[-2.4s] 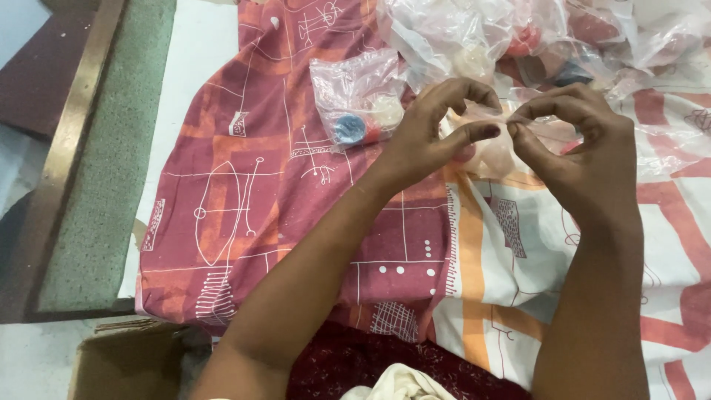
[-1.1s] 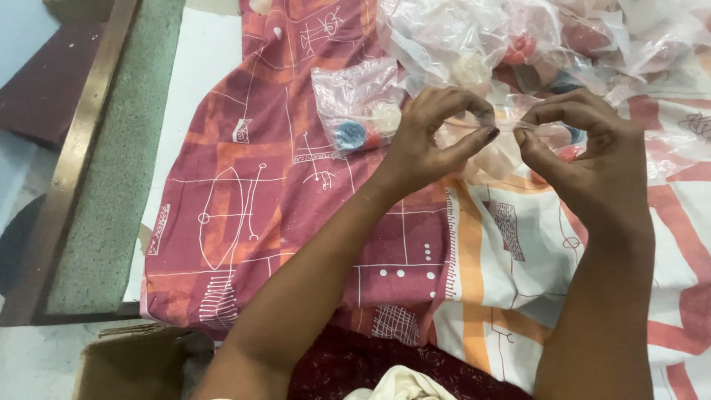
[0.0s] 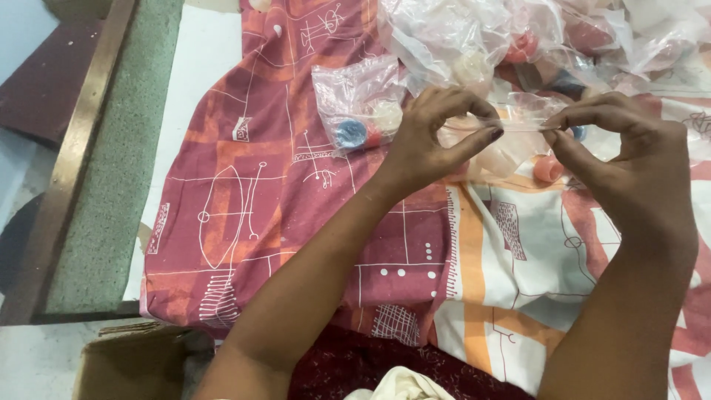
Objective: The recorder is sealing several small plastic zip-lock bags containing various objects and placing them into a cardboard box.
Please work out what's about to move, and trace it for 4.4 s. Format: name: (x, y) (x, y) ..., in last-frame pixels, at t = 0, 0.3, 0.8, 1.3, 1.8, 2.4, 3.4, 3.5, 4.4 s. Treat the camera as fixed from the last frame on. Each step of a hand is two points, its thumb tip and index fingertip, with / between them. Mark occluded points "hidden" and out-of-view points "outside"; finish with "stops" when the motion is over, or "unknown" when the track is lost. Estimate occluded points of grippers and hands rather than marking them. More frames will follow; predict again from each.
clear zip-lock bag with dark red, white and orange pieces: (513, 153) (515, 155) (513, 157) (520, 155) (525, 151) (525, 154) (530, 156) (530, 156) (543, 157)
left hand: (497, 138)/(489, 122) (498, 136)/(491, 120) (500, 136)/(492, 119) (505, 138)/(495, 121) (509, 140)/(505, 121) (507, 139)/(503, 118) (499, 136)/(501, 124) (498, 136)/(501, 125) (502, 129)/(492, 117)
right hand: (557, 137)/(557, 121) (548, 140)/(553, 123) (535, 143)/(538, 129) (533, 146)/(538, 127) (531, 145)/(538, 126) (535, 143)/(542, 127) (548, 139)/(557, 123) (544, 138)/(551, 121) (537, 130)/(547, 120)

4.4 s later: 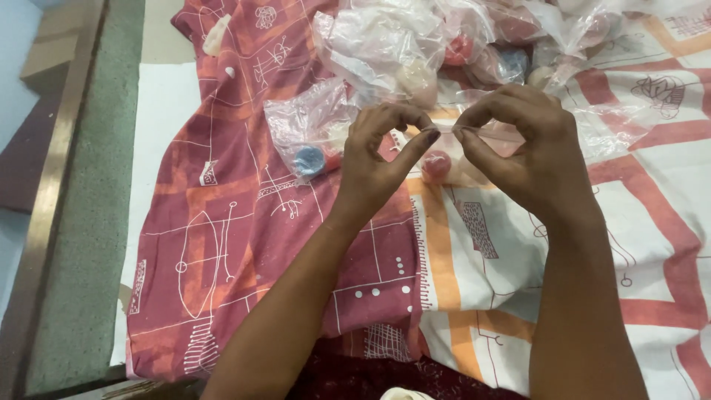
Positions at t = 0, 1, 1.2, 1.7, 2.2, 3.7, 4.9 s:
clear zip-lock bag with dark red, white and orange pieces: (472, 158) (466, 163) (463, 165) (461, 162) (454, 155) (456, 155) (433, 158)
left hand: (434, 137)/(423, 128) (439, 143)/(430, 127) (435, 144)/(429, 130) (429, 139)/(421, 131) (420, 134)/(409, 123) (441, 140)/(432, 126) (391, 138)/(401, 125)
right hand: (462, 135)/(468, 125) (459, 143)/(464, 128) (463, 143)/(467, 129) (474, 146)/(479, 133) (492, 144)/(494, 131) (466, 140)/(471, 130) (461, 146)/(454, 131)

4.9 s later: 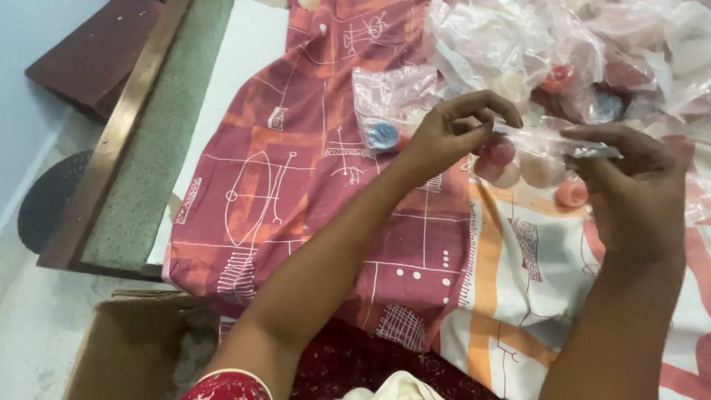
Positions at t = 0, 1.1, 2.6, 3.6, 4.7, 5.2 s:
clear zip-lock bag with dark red, white and orange pieces: (535, 164) (211, 398) hidden hidden hidden hidden
clear zip-lock bag with white, red and peach pieces: outside outside outside (653, 154) (561, 156) (553, 170)
left hand: (494, 132)/(510, 121) outside/(209, 354) (227, 308)/(199, 278) (594, 197)/(615, 149) (541, 158)/(547, 138) (546, 163)/(554, 150)
right hand: (574, 160)/(572, 142) outside (356, 250)/(344, 240) (674, 192)/(673, 169) (604, 148)/(618, 139) (578, 164)/(599, 142)

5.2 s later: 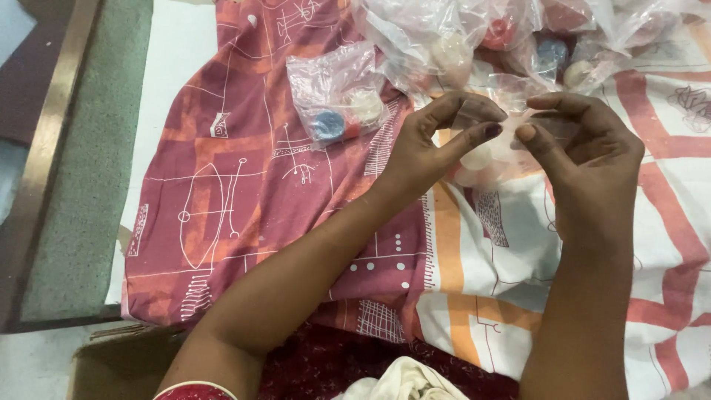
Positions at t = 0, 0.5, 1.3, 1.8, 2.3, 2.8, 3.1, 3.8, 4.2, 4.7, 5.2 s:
clear zip-lock bag with white, red and peach pieces: (505, 147) (500, 151) (501, 151) (501, 152) (502, 153) (501, 152) (503, 151) (499, 153) (501, 155) (496, 156) (494, 156)
left hand: (491, 135)/(496, 120) (493, 140)/(495, 110) (494, 145)/(488, 119) (497, 144)/(499, 125) (491, 144)/(493, 120) (488, 142)/(486, 116) (489, 142)/(489, 120) (483, 141)/(483, 123) stops
right hand: (524, 130)/(538, 104) (512, 136)/(544, 97) (512, 143)/(522, 130) (512, 145)/(524, 127) (513, 146)/(524, 130) (513, 143)/(523, 127) (520, 144)/(530, 132) (526, 149)/(535, 134) (532, 152)/(543, 135) (540, 152)/(552, 136) (541, 151)/(555, 138)

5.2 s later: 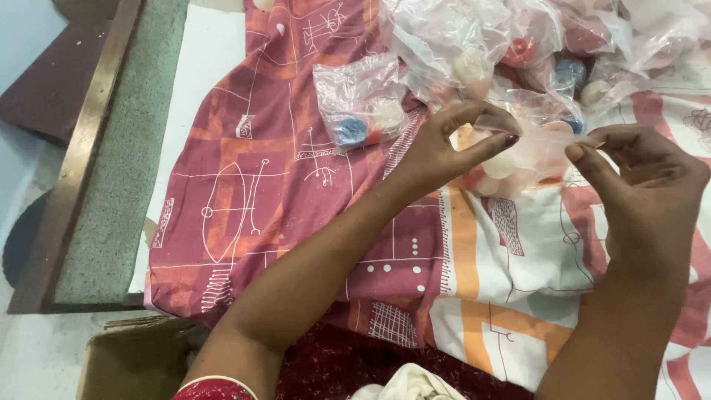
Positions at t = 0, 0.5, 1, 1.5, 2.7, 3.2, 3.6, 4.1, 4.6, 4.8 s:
clear zip-lock bag with white, red and peach pieces: (522, 158) (524, 159) (529, 161) (539, 161) (543, 153) (543, 158) (544, 154) (555, 158) (531, 150) (531, 143)
left hand: (506, 145)/(511, 126) (510, 149)/(513, 132) (515, 150)/(520, 133) (520, 139)/(522, 127) (518, 119)/(514, 113) (525, 134)/(522, 127) (526, 132)/(527, 122) (529, 149)/(537, 110) (501, 127)/(520, 105) (502, 122)/(519, 94)
right hand: (572, 155)/(587, 142) (544, 165)/(563, 132) (543, 154)/(595, 106) (558, 153)/(608, 113) (569, 152)/(583, 135) (567, 155)/(577, 143) (573, 151)/(587, 133) (599, 137)/(617, 113) (561, 155)/(569, 120) (547, 159)/(572, 109)

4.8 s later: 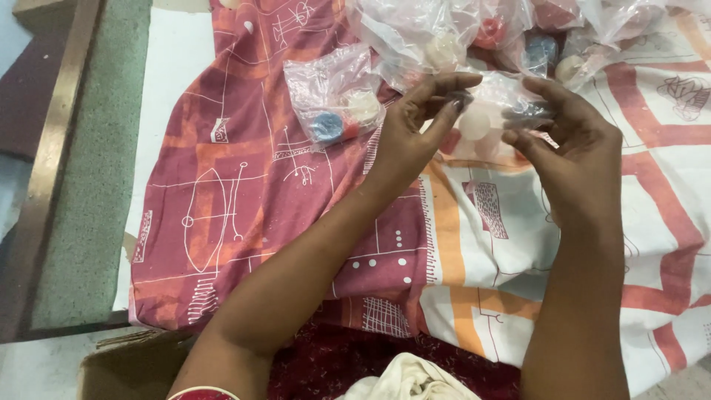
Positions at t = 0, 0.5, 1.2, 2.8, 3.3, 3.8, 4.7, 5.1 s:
clear zip-lock bag with white, red and peach pieces: (491, 124) (501, 127) (498, 140) (447, 158) outside outside outside outside
left hand: (460, 107)/(473, 77) (475, 129)/(480, 86) (477, 126)/(467, 114) (449, 202)/(413, 162) outside outside outside outside
right hand: (507, 138)/(525, 86) (531, 124)/(536, 99) (521, 137)/(526, 110) unknown

